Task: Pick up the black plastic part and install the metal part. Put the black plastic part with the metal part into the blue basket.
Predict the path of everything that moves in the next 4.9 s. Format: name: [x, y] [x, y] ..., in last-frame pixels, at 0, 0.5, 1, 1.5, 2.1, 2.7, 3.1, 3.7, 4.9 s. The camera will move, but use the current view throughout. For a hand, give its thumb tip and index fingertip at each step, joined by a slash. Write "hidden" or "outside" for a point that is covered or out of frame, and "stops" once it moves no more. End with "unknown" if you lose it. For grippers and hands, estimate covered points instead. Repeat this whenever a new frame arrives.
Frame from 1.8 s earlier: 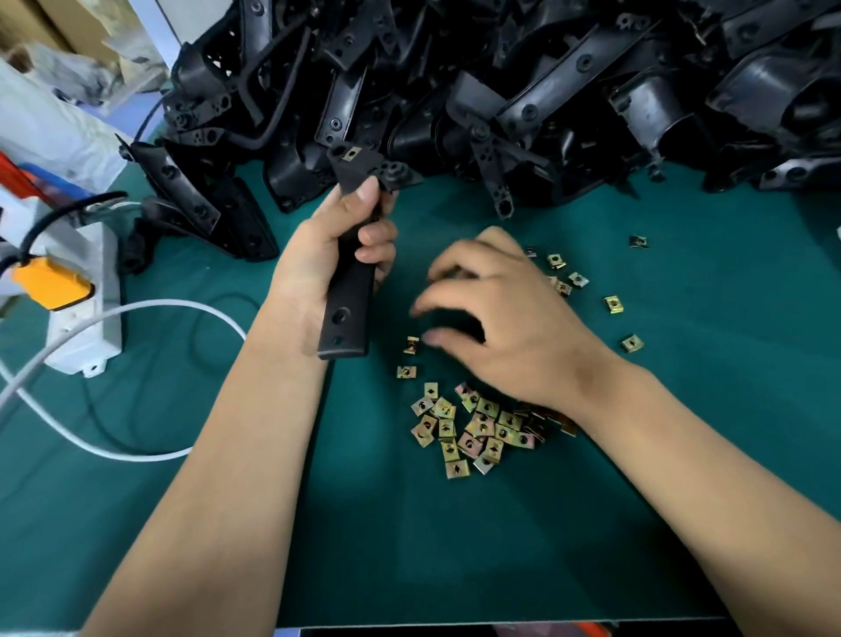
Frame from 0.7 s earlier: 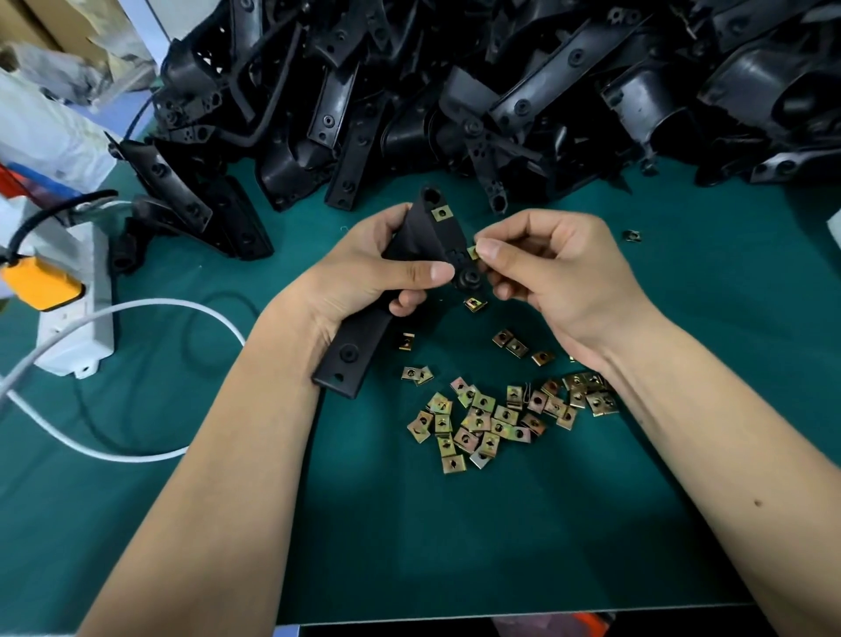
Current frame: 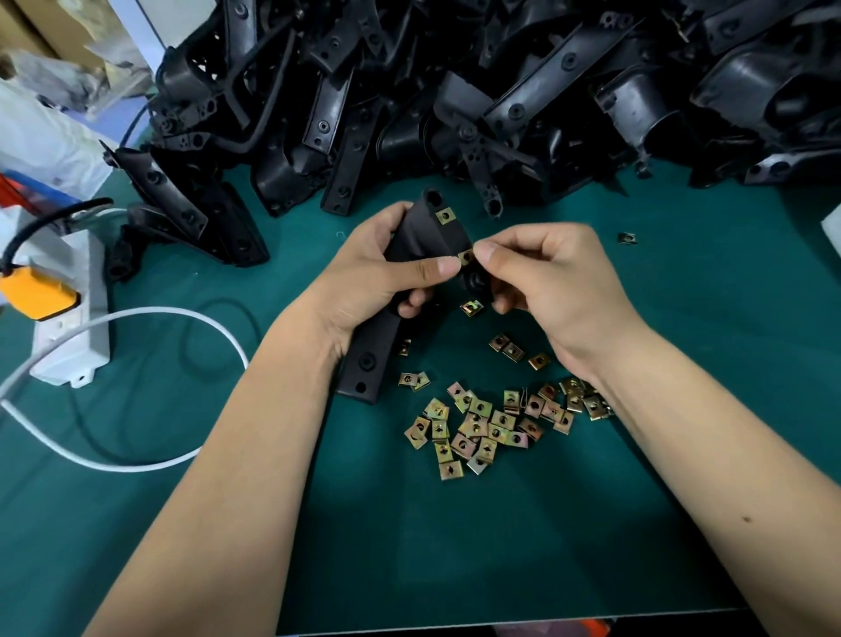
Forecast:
black plastic bracket: [401, 289] [414, 292] [414, 288] [559, 253] outside outside hidden hidden hidden
black plastic bracket: [467, 130] [467, 130] [467, 130] [467, 130] [467, 130] [467, 130] [467, 130] [467, 130] [431, 159]
brass metal clip: [467, 257] [470, 250] [466, 250] [632, 176] hidden hidden hidden hidden hidden
left hand: [462, 272]/[443, 231] [434, 224]/[434, 206] [435, 222]/[434, 211] [594, 137]/[570, 143] outside outside outside [512, 218]/[501, 184] [450, 218]/[430, 156]
right hand: [477, 254]/[469, 263] [457, 261]/[463, 253] [452, 260]/[459, 260] [608, 180]/[600, 194] outside outside outside [546, 265]/[552, 249] [507, 234]/[483, 230]

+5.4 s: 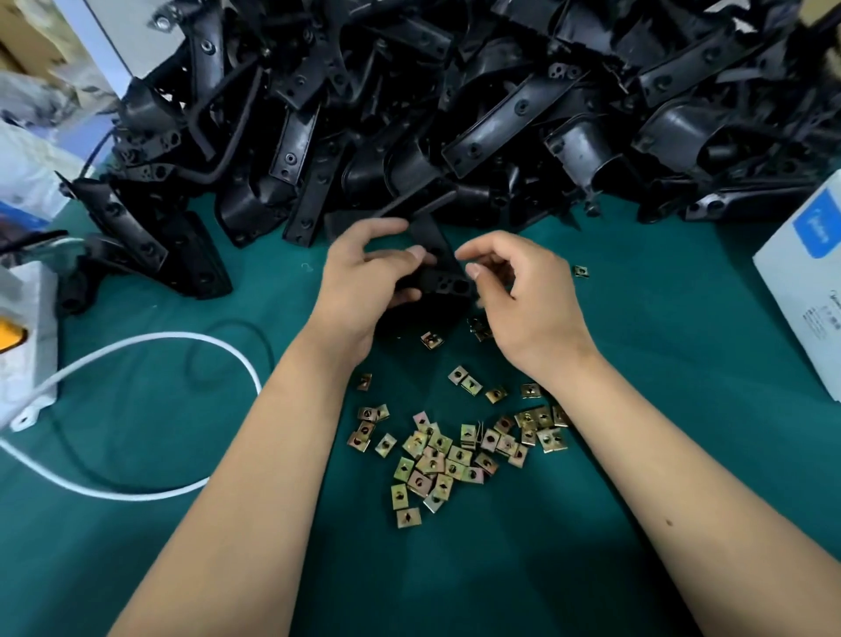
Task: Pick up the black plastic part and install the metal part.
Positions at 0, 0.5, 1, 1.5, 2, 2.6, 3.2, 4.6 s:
black plastic bracket: [423, 256] [392, 175] [455, 249] [477, 187] [439, 219] [441, 221] [444, 220] [365, 205]
brass metal clip: hidden [482, 259] [481, 257] [479, 255] [478, 252] [482, 252] [488, 255] [412, 227]
left hand: [412, 250]/[405, 231] [394, 236]/[372, 226] [462, 274]/[455, 272] [485, 274]/[475, 229] [471, 269]/[454, 239] [473, 267]/[455, 239] [475, 265]/[458, 240] [430, 249]/[371, 155]
right hand: [477, 266]/[460, 258] [480, 282]/[472, 244] [502, 262]/[476, 267] [500, 253]/[482, 249] [485, 262]/[478, 253] [488, 263]/[483, 252] [492, 264]/[487, 255] [428, 326]/[433, 308]

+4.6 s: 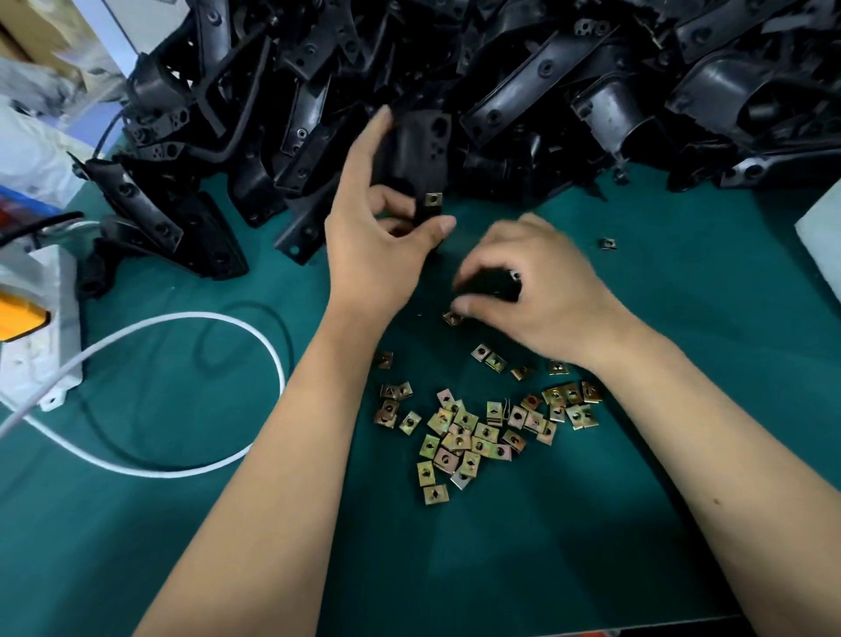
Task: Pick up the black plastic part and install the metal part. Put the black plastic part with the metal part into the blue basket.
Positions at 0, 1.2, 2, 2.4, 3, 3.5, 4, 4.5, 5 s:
black plastic bracket: [388, 171] [435, 223] [450, 222] [457, 226] [453, 226] [457, 224] [456, 205] outside outside
brass metal clip: [432, 200] hidden hidden hidden [467, 264] [465, 259] [462, 240] outside hidden
brass metal clip: [452, 317] [478, 279] hidden hidden [507, 256] [505, 254] [505, 238] hidden hidden
left hand: [451, 223]/[388, 123] [433, 217]/[450, 221] [459, 228]/[482, 218] [473, 237]/[494, 225] [476, 277]/[477, 255] [472, 276]/[465, 248] [467, 252]/[460, 233] outside outside
right hand: [450, 303]/[455, 284] [471, 279]/[482, 280] [507, 235]/[542, 219] [515, 237]/[556, 219] [500, 272]/[497, 238] [500, 263]/[499, 235] [501, 249]/[504, 220] outside outside

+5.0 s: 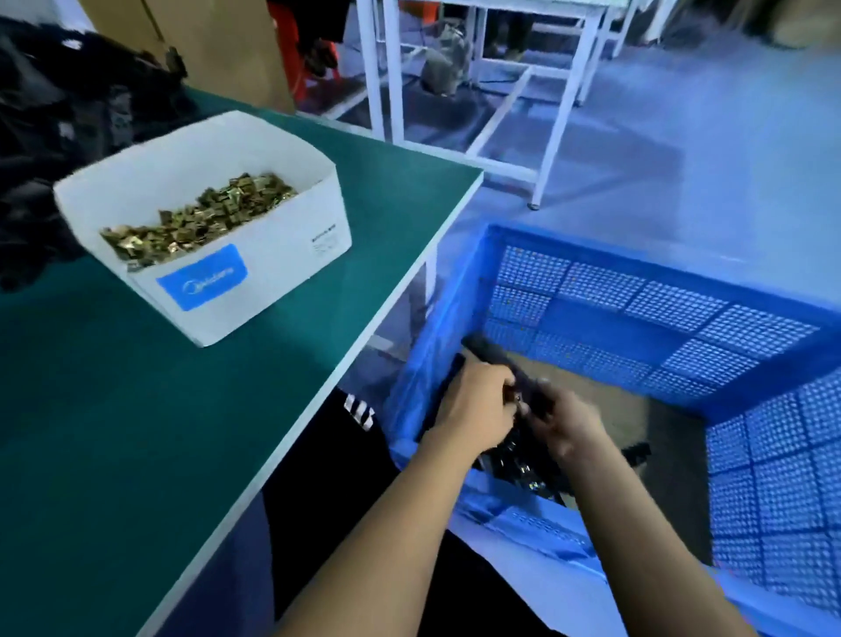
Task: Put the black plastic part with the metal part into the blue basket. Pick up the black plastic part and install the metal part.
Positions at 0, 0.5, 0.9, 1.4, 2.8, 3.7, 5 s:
black plastic bracket: [515, 376] [519, 398] hidden hidden hidden hidden hidden
left hand: [511, 400]/[510, 383] [497, 365]/[504, 360] [275, 237]/[289, 229] outside outside outside outside
right hand: [533, 385]/[532, 385] [516, 370]/[517, 371] [316, 243]/[311, 252] outside outside outside outside

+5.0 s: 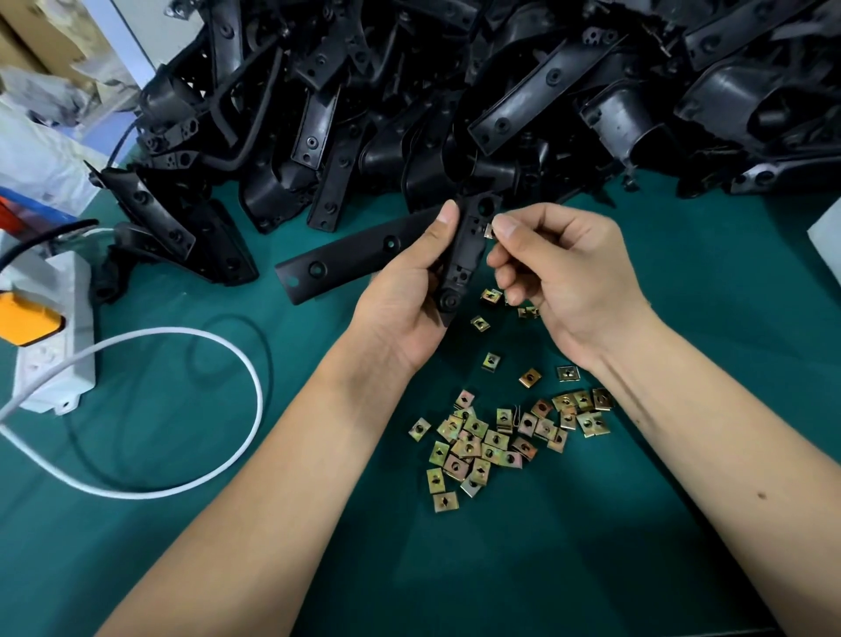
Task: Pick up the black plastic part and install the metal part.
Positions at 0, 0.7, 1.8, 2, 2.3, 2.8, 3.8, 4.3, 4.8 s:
black plastic bracket: [405, 243] [408, 235] [358, 217] [380, 219] [399, 221] [398, 223] [395, 218] [400, 220] [456, 200]
brass metal clip: [490, 230] [483, 224] [419, 194] [438, 195] [459, 197] [459, 198] [469, 188] [478, 193] [507, 179]
brass metal clip: hidden hidden [449, 282] [475, 247] [472, 253] [468, 249] [471, 245] [478, 246] [501, 230]
left hand: [457, 213]/[487, 228] [467, 211]/[472, 224] [419, 222]/[423, 217] [431, 225]/[441, 222] [451, 227]/[460, 226] [448, 224]/[468, 229] [453, 209]/[504, 220] [463, 212]/[506, 212] [489, 243]/[484, 239]
right hand: [500, 225]/[494, 236] [488, 228]/[495, 256] [452, 285]/[433, 277] [473, 256]/[459, 245] [481, 257]/[483, 245] [472, 253]/[474, 242] [477, 254]/[477, 239] [483, 251]/[475, 235] [504, 236]/[505, 231]

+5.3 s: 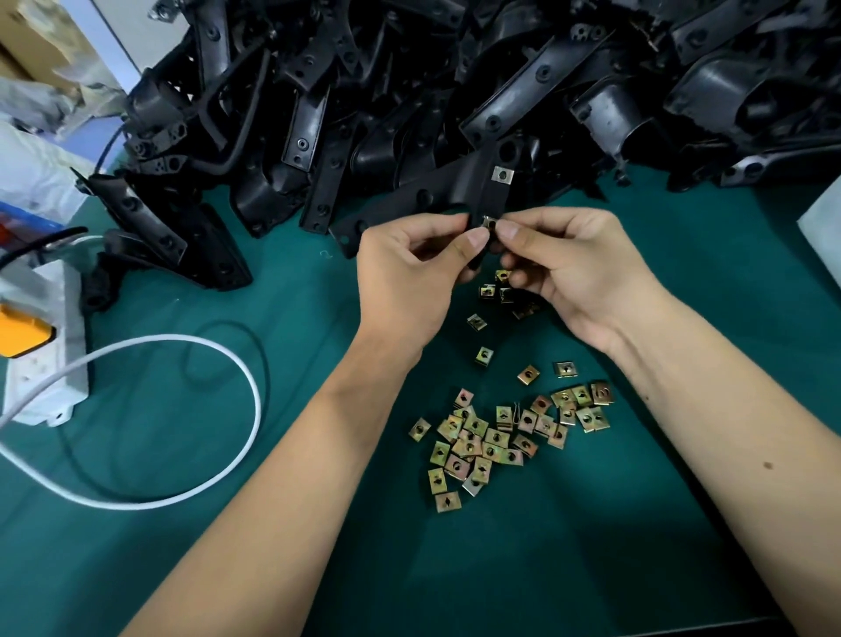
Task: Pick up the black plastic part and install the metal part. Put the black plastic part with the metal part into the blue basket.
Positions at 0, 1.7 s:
black plastic bracket: [440, 193] outside
left hand: [478, 234]/[471, 221] outside
right hand: [499, 233]/[494, 229] outside

